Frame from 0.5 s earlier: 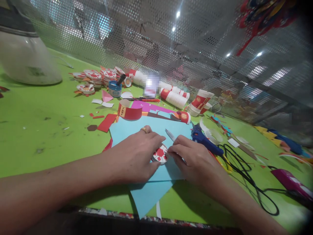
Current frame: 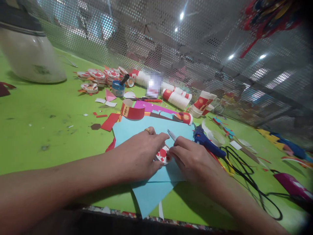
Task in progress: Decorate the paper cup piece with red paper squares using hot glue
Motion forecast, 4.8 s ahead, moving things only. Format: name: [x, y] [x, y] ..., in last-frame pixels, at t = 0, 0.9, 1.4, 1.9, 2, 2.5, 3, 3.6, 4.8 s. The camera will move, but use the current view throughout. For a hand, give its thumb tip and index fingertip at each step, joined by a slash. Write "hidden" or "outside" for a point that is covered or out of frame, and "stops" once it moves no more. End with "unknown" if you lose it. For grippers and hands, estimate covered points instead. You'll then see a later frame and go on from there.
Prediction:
clear silver pen: [176, 142] [176, 142] [176, 142] [185, 146] [184, 146] [223, 138] [222, 148] [208, 149] [211, 150]
left hand: [159, 160]/[166, 143] [159, 158]/[167, 141] [159, 160]/[165, 146] [163, 160]/[162, 158] [163, 160]/[163, 157] [165, 161]/[165, 157] [166, 160]/[166, 158] [165, 161]/[165, 159] [168, 159]/[169, 159]
right hand: [175, 152]/[170, 158] [177, 152]/[174, 158] [181, 144]/[184, 151] [196, 150]/[185, 148] [190, 150]/[180, 148] [205, 136]/[202, 139] [198, 151]/[196, 151] [190, 152]/[187, 154] [191, 153]/[189, 154]

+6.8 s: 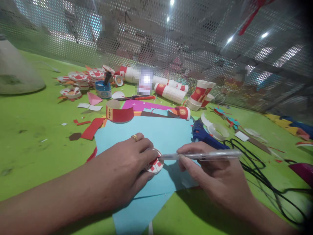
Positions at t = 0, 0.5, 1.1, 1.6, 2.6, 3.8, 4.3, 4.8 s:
clear silver pen: [201, 156] [212, 154] [216, 153] [216, 154] [195, 147] [183, 153] stops
left hand: [157, 168]/[155, 169] [152, 168]/[155, 162] [156, 169]/[157, 169] [155, 169]/[156, 169] [150, 169]/[159, 147] [150, 172]/[158, 144] [151, 170]/[159, 144] [151, 174]/[159, 144]
right hand: [182, 158]/[178, 158] [192, 154]/[188, 154] [193, 154]/[189, 154] [194, 154]/[190, 153] [190, 147]/[179, 139] [177, 170]/[158, 162] [173, 170]/[156, 163] [187, 160]/[177, 157]

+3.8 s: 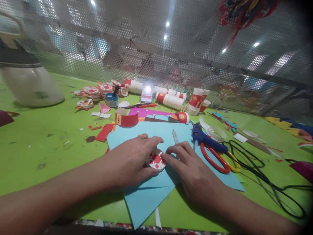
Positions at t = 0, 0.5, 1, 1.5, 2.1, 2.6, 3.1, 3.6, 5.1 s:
round white paper cup piece with red decorations: [156, 160] [156, 160] [157, 157] [156, 157] [156, 157] [156, 157] [156, 157] [159, 155] [171, 151]
left hand: [155, 167]/[161, 143] [156, 166]/[162, 144] [156, 168]/[162, 143] [133, 136]/[138, 139] [145, 139]/[146, 141] [145, 136]/[143, 144] [143, 138]/[145, 141] [145, 142]/[149, 143] [177, 169]/[174, 138]
right hand: [178, 165]/[162, 158] [174, 165]/[160, 159] [186, 155]/[177, 152] [185, 146]/[187, 154] [182, 149]/[181, 157] [182, 150]/[181, 158] [179, 154]/[172, 147] [158, 164]/[157, 144] [205, 141]/[202, 139]

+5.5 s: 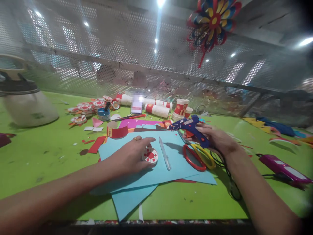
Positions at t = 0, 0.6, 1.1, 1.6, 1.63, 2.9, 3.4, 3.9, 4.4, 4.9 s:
blue hot glue gun: [190, 125] [192, 123] [176, 145] [173, 146] stops
left hand: [153, 164]/[154, 141] [146, 165]/[151, 143] stops
right hand: [192, 129]/[186, 129] [196, 130]/[190, 127] [179, 155]/[180, 157] [177, 156]/[178, 157] [177, 156]/[177, 157] [176, 155]/[177, 155] [176, 155]/[179, 157] stops

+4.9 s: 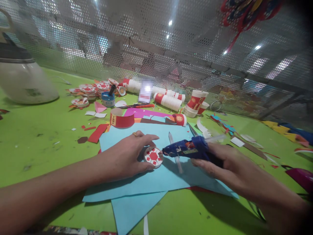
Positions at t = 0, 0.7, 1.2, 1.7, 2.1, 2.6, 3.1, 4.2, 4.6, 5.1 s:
blue hot glue gun: [190, 148] [190, 148] [190, 148] [189, 148] [189, 148] [192, 151] [271, 107] [170, 149] stops
left hand: [154, 165]/[157, 139] [154, 165]/[157, 139] [155, 166]/[157, 139] [154, 165]/[157, 139] [153, 166]/[158, 139] [153, 166]/[157, 139] [153, 165]/[158, 140] [138, 142]/[147, 128] [125, 129]/[136, 124] [127, 130]/[137, 125]
right hand: [194, 160]/[197, 163] [195, 159]/[196, 161] [195, 160]/[198, 162] [195, 159]/[198, 161] [195, 160]/[198, 162] [199, 162]/[196, 161] [241, 124]/[234, 126] [174, 137]/[174, 143] [139, 149]/[143, 143] [140, 153]/[142, 144]

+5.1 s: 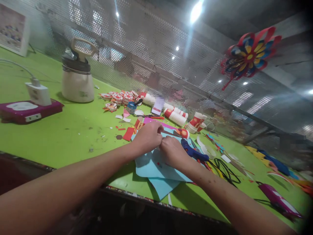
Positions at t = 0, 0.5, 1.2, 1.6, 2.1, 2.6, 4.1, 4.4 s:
left hand: [156, 135]/[162, 132] [156, 134]/[161, 132] [167, 155]/[171, 148] [171, 164]/[176, 149] [170, 163]/[174, 144] [171, 163]/[175, 144] [173, 162]/[175, 158] [174, 162]/[176, 158]
right hand: [159, 154]/[159, 148] [165, 146]/[168, 145] [176, 153]/[175, 157] [178, 156]/[175, 158] [176, 156]/[174, 160] [177, 157]/[174, 161] [191, 166]/[189, 173] [188, 168]/[180, 166]

